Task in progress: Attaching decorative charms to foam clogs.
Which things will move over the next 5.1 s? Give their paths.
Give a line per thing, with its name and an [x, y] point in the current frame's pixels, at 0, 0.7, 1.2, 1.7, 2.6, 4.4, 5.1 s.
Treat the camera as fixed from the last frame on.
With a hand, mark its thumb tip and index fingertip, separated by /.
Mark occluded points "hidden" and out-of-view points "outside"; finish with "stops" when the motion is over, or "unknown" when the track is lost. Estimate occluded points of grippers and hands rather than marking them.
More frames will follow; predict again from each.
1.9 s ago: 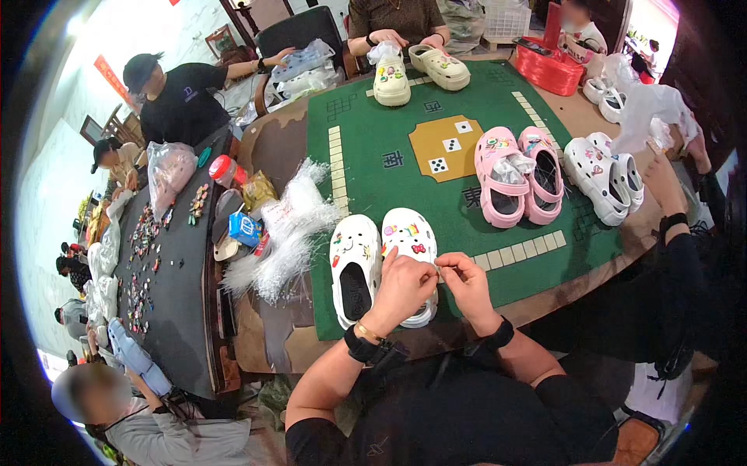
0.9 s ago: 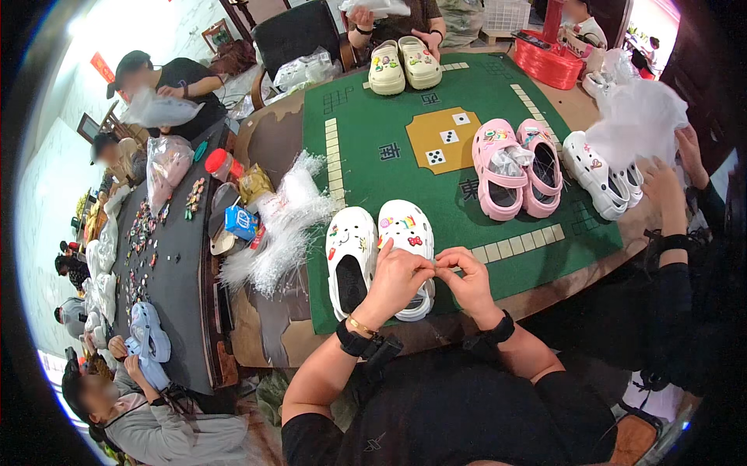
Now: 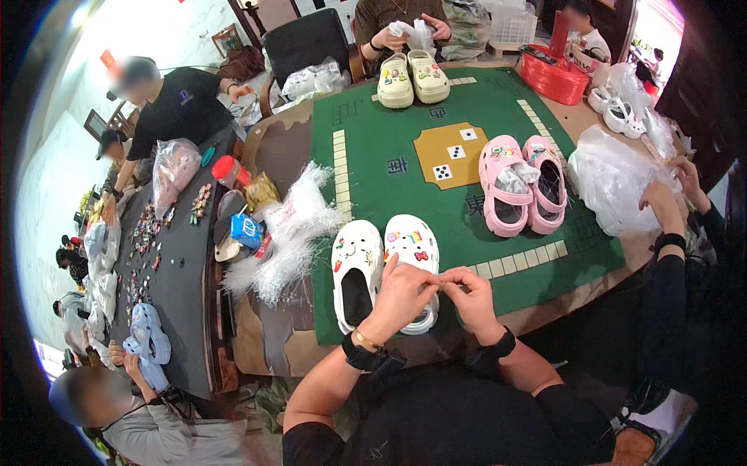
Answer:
pair of white clogs with charms: [384, 271] [384, 272] [384, 270] [385, 270] [384, 267] [408, 241] [436, 149]
pair of blue clogs with charms: [148, 344] [148, 344] [148, 344] [148, 344] [148, 344] [253, 337] [378, 273]
left hand: [433, 287]/[433, 285] [433, 290]/[433, 287] [432, 289]/[429, 286] [432, 292]/[430, 288] [432, 302]/[434, 296] [249, 354]/[240, 363] [383, 275]/[364, 281]
right hand: [446, 285]/[442, 280] [442, 286]/[444, 281] [441, 288]/[441, 283] [439, 293]/[441, 287] [434, 300]/[437, 297] [426, 224]/[425, 218] [446, 229]/[445, 212]

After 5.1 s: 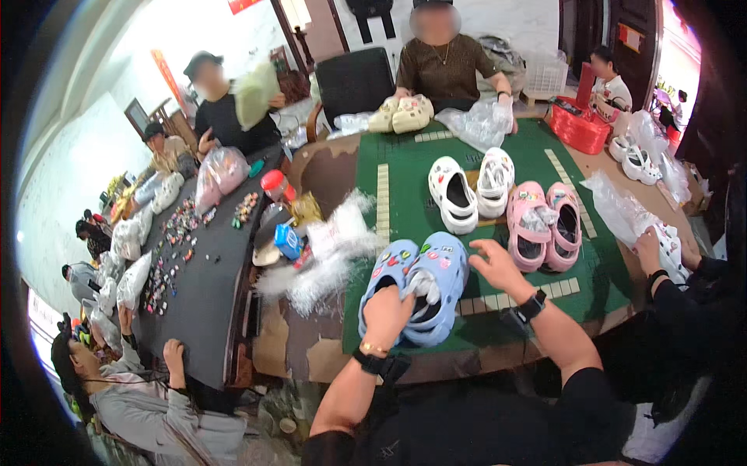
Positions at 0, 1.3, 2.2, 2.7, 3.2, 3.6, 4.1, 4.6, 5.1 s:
thin clear plastic tie: hidden hidden hidden hidden [324, 281] [459, 319] [441, 317] [450, 313] [457, 308]
left hand: [414, 295]/[395, 299] [99, 216]/[105, 205] [348, 292]/[340, 294] [343, 286]/[341, 290] [327, 284]/[327, 284] [455, 322]/[454, 319] [442, 325]/[440, 316] [444, 313]/[441, 308] [454, 298]/[450, 295]
right hand: [473, 261]/[474, 246] [631, 101]/[627, 76] [451, 317]/[465, 282] [449, 318]/[465, 283] [460, 311]/[465, 282] [456, 325]/[451, 323] [474, 332]/[474, 332] [461, 323]/[466, 323] [456, 315]/[461, 315]

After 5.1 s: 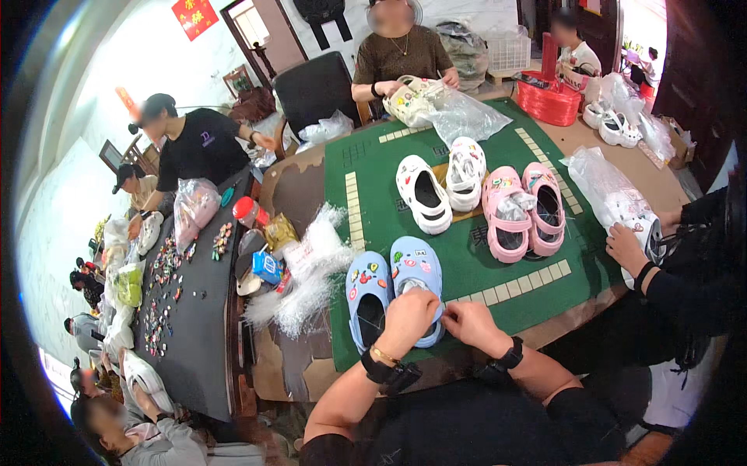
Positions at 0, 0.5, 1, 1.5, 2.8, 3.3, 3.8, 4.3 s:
thin clear plastic tie: [442, 311] [449, 297] stops
left hand: [437, 302]/[433, 299] [438, 292]/[435, 281] [439, 301]/[432, 264] [439, 299]/[437, 274] [439, 294]/[437, 291] stops
right hand: [442, 318]/[448, 317] [459, 302]/[460, 302] [446, 298]/[446, 294] stops

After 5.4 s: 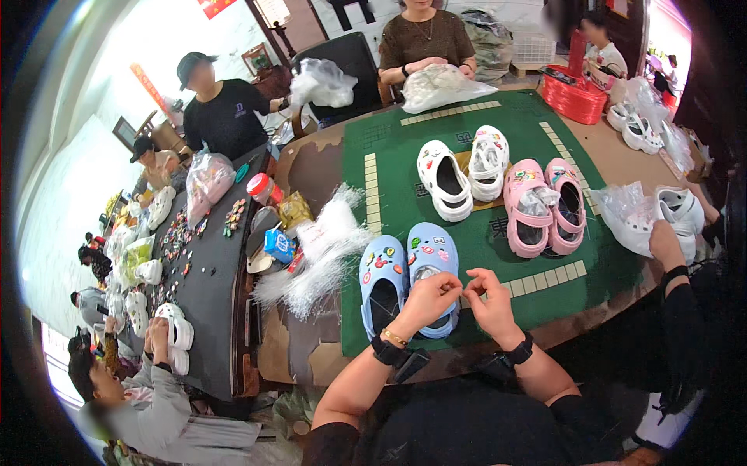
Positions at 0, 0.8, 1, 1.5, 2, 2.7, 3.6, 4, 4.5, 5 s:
pair of blue clogs with charms: [409, 281] [408, 283] [407, 283] [407, 282] [406, 287] [410, 285] [514, 152] [503, 170] stops
thin clear plastic tie: hidden hidden hidden hidden hidden hidden hidden hidden [422, 292] [443, 312]
left hand: [459, 290]/[457, 286] [459, 294]/[459, 288] [458, 293]/[457, 289] [459, 304]/[459, 298] [432, 295]/[426, 286] [354, 305]/[352, 288] [365, 304]/[360, 288] [368, 290]/[369, 286] [419, 293]/[417, 290] [397, 301]/[391, 298]
right hand: [468, 292]/[471, 272] [467, 289]/[468, 273] [464, 289]/[465, 272] [462, 301]/[458, 280] [474, 291]/[466, 276] [417, 335]/[404, 321] [518, 186]/[517, 172] [510, 217]/[507, 203] [426, 299]/[421, 289] [449, 292]/[449, 294]

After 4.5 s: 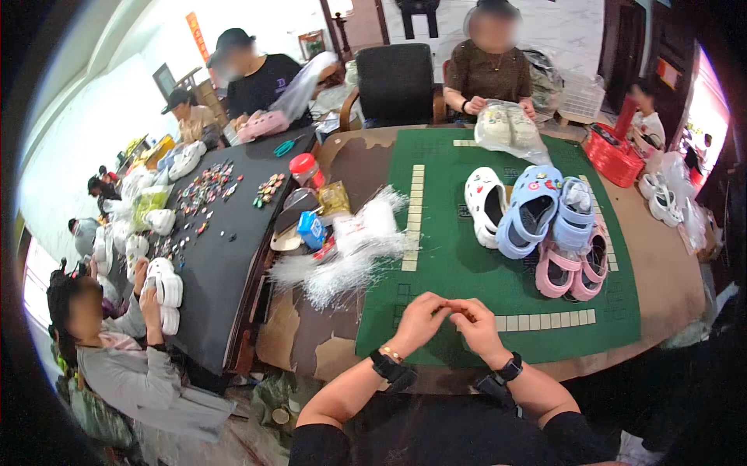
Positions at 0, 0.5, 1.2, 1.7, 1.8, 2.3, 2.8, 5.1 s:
thin clear plastic tie: [451, 308] [463, 331] [488, 334] [485, 333] [486, 334] [486, 316] [490, 306] [478, 328]
left hand: [446, 308]/[444, 304] [419, 311]/[413, 308] [363, 293]/[358, 282] [365, 285]/[357, 279] [368, 293]/[360, 288] [385, 347]/[379, 343] [388, 355]/[380, 351] [372, 344]/[367, 335]
right hand: [454, 315]/[451, 304] [473, 313]/[473, 315] [494, 322]/[493, 323] [491, 323]/[491, 325] [492, 323]/[492, 325] [494, 311]/[492, 313] [499, 292]/[496, 294] [493, 312]/[491, 316]

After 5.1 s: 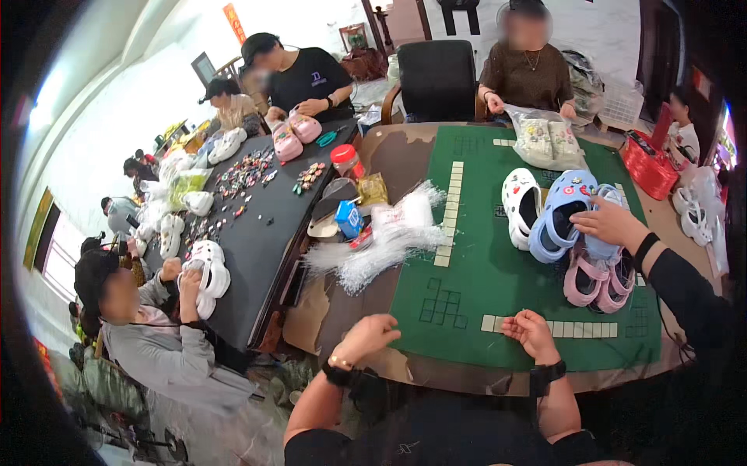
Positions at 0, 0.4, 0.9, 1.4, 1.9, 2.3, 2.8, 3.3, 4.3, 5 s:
thin clear plastic tie: [502, 330] [503, 327] [484, 322] [495, 336] [494, 334] [502, 329] stops
left hand: [397, 335]/[393, 326] [373, 260]/[368, 249] [418, 303]/[416, 291] [380, 269]/[379, 260] [393, 278]/[391, 271] [394, 272]/[388, 250] [391, 286]/[390, 262] [410, 318]/[413, 294] [415, 342]/[420, 320] [414, 353]/[419, 331]
right hand: [519, 314]/[516, 318] [519, 317]/[517, 320] [493, 310]/[490, 315] [513, 312]/[511, 316] [512, 313]/[510, 317] [512, 316]/[510, 318] [508, 316]/[505, 319] stops

